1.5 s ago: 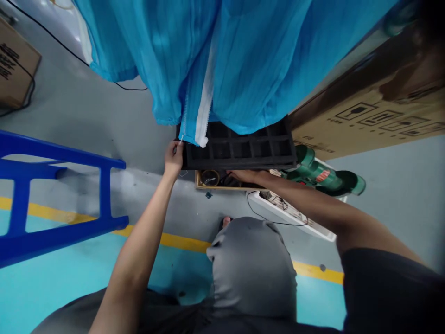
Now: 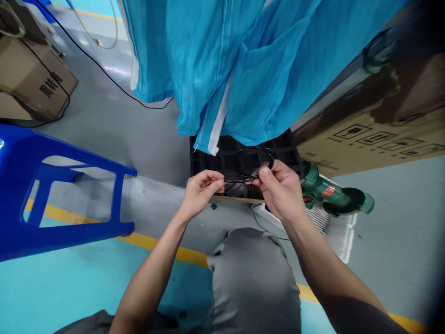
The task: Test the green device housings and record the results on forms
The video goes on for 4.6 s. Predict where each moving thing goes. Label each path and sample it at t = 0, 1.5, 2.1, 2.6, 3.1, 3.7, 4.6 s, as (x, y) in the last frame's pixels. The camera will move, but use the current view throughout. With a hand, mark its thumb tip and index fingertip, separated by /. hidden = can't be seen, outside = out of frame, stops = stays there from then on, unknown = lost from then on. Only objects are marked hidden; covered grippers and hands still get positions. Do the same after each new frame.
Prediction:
coiled black cable: (253, 164) (249, 169) (246, 170) (236, 189) hidden hidden hidden
thin wire tie: hidden (225, 180) (227, 182) (248, 199) (65, 303) hidden hidden
left hand: (227, 182)/(222, 180) (225, 179)/(220, 176) (226, 184)/(225, 180) (172, 188)/(166, 172) unknown
right hand: (259, 169)/(262, 173) (230, 180)/(232, 180) (230, 181)/(232, 184) (247, 196)/(252, 193) outside/(55, 324) unknown

